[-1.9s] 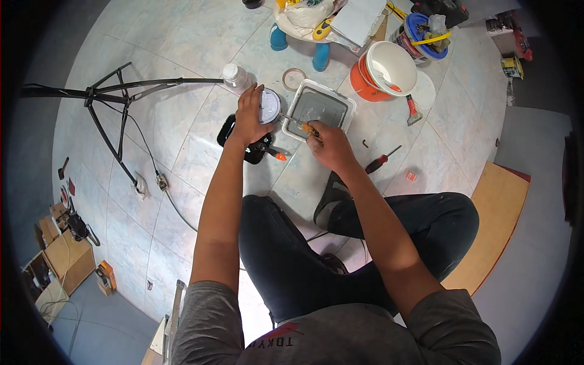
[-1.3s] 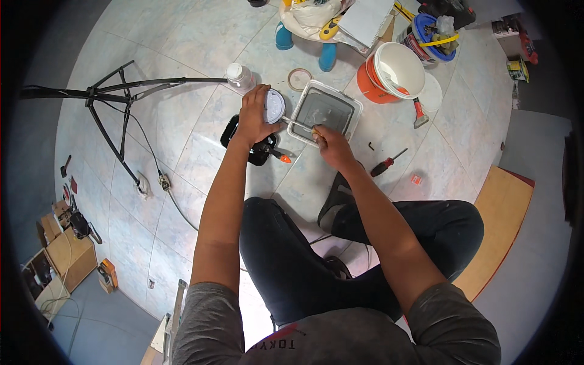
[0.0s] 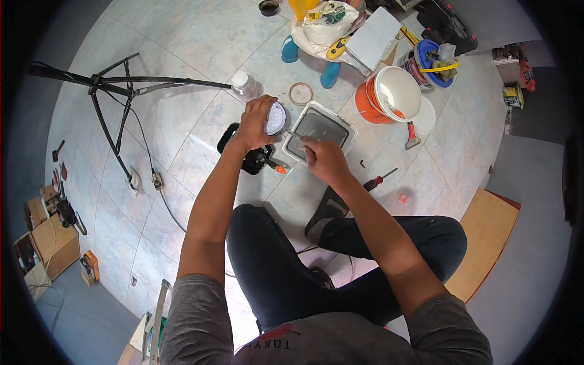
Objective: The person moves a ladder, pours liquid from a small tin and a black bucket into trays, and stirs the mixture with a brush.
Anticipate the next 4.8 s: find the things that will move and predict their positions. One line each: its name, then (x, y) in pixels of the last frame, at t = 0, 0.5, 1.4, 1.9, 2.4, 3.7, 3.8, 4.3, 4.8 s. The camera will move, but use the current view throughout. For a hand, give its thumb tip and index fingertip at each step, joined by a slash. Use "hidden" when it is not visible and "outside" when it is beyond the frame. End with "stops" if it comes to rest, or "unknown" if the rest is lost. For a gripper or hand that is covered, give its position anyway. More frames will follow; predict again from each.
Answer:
orange-handled flat screwdriver: (303, 140) (305, 143) (299, 142) (301, 141) (299, 142) (309, 120) (309, 120) (309, 118) (304, 123)
right hand: (307, 150)/(305, 147) (310, 153)/(307, 145) (304, 154)/(302, 144) (306, 153)/(303, 142) (302, 151)/(302, 147) (314, 128)/(310, 121) (314, 128)/(311, 121) (312, 123)/(313, 119) (307, 120)/(314, 130)

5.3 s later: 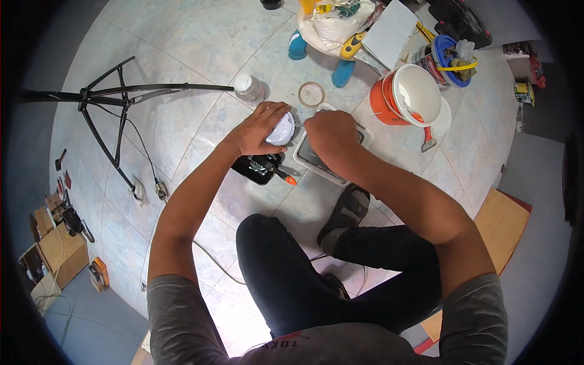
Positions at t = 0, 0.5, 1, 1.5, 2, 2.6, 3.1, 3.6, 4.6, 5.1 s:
round white-topped tin lid: (278, 128) (277, 129) (280, 127) (285, 125) (270, 126) (250, 144) (356, 182) (381, 182) (385, 160) (387, 140)
orange-handled flat screwdriver: (306, 127) (316, 130) (375, 138) (380, 154) (378, 150) (383, 142) (394, 151) (391, 145) (406, 152) (401, 155)
left hand: (280, 147)/(288, 107) (281, 149)/(289, 109) (282, 150)/(289, 109) (294, 146)/(285, 105) (285, 159)/(257, 104) (280, 168)/(229, 128) (318, 171)/(358, 171) (375, 188)/(384, 180) (372, 157)/(378, 161) (383, 175)/(379, 165)
right hand: (316, 131)/(317, 134) (323, 134)/(342, 139) (375, 144)/(387, 147) (378, 163)/(382, 169) (378, 157)/(378, 162) (379, 152)/(376, 154) (389, 159)/(389, 153) (385, 153)/(389, 150) (403, 160)/(405, 155) (395, 160)/(397, 154)

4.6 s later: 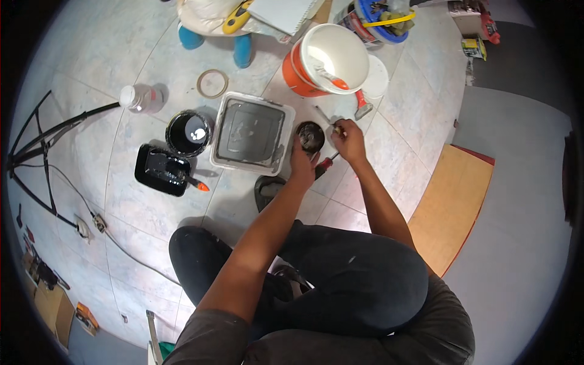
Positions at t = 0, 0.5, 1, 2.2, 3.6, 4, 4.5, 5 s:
blue tin of black paint: (189, 133) (189, 133) (189, 133) (191, 136) (178, 125) (169, 124) (156, 159) (150, 170)
round white-topped tin lid: (309, 137) (308, 115) stops
orange-handled flat screwdriver: (332, 124) (327, 129) (321, 124) (320, 136) stops
left hand: (297, 136)/(306, 137) (311, 154)/(306, 143) (241, 209)/(247, 190) (167, 204)/(137, 218) unknown
right hand: (332, 132)/(334, 126) (323, 134)/(324, 128) (322, 130)/(323, 122) (208, 154)/(196, 100) (191, 146)/(190, 96) (190, 143)/(173, 89) (183, 161)/(144, 135) (178, 173)/(136, 148)

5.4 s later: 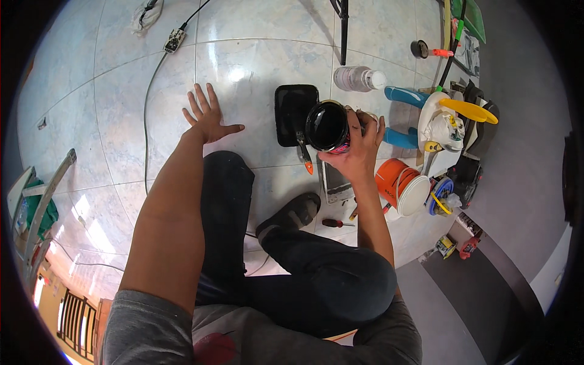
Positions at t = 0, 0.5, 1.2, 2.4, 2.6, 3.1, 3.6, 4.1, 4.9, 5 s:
blue tin of black paint: (330, 127) (328, 125) (323, 123) (326, 121) (325, 121) (327, 128) (376, 140) (383, 150) (355, 137) (360, 141)
right hand: (323, 149)/(348, 108) (322, 145)/(341, 105) (317, 146)/(330, 100) (319, 145)/(330, 98) (318, 145)/(329, 100) (320, 151)/(346, 104) (349, 171)/(413, 122) (362, 185)/(428, 135) (348, 172)/(393, 116) (360, 179)/(400, 118)

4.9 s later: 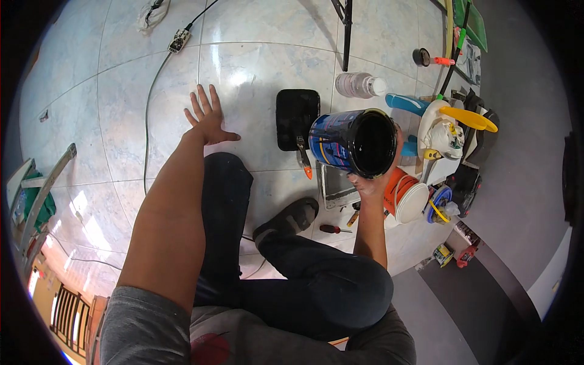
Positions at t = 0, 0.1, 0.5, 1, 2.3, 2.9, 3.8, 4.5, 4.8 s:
blue tin of black paint: (354, 142) (359, 146) (388, 156) (364, 136) (348, 128) stops
round white-topped tin lid: (362, 201) (362, 201) (362, 201) (362, 201) (362, 201) (362, 201) (359, 216) (385, 141) (381, 137)
orange-handled flat screwdriver: (355, 215) (355, 215) (355, 215) (355, 215) (358, 213) (362, 219) (370, 224) (425, 148) (415, 139)
right hand: (346, 177)/(392, 122) (358, 184)/(399, 125) (391, 198)/(437, 141) (353, 154)/(394, 132) (349, 215)/(359, 214) (349, 213)/(352, 215) (350, 215)/(377, 223) (395, 144)/(391, 123) (381, 139)/(390, 121)

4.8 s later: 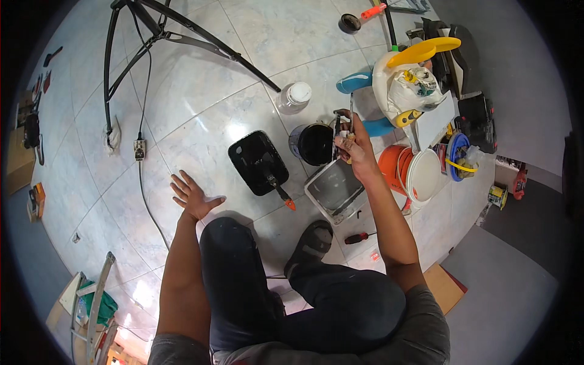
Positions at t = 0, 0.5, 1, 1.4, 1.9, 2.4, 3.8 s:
round white-topped tin lid: (336, 137) (333, 142) (321, 147) (321, 147) (325, 145) hidden (334, 149)
orange-handled flat screwdriver: (349, 126) (348, 149) (334, 160) (334, 154) (341, 150) (282, 142) (285, 144)
right hand: (333, 140)/(339, 113) (323, 156)/(351, 125) (316, 168)/(337, 141) (314, 168)/(338, 138) (322, 148)/(341, 126) (285, 147)/(287, 128) (276, 155)/(291, 123)

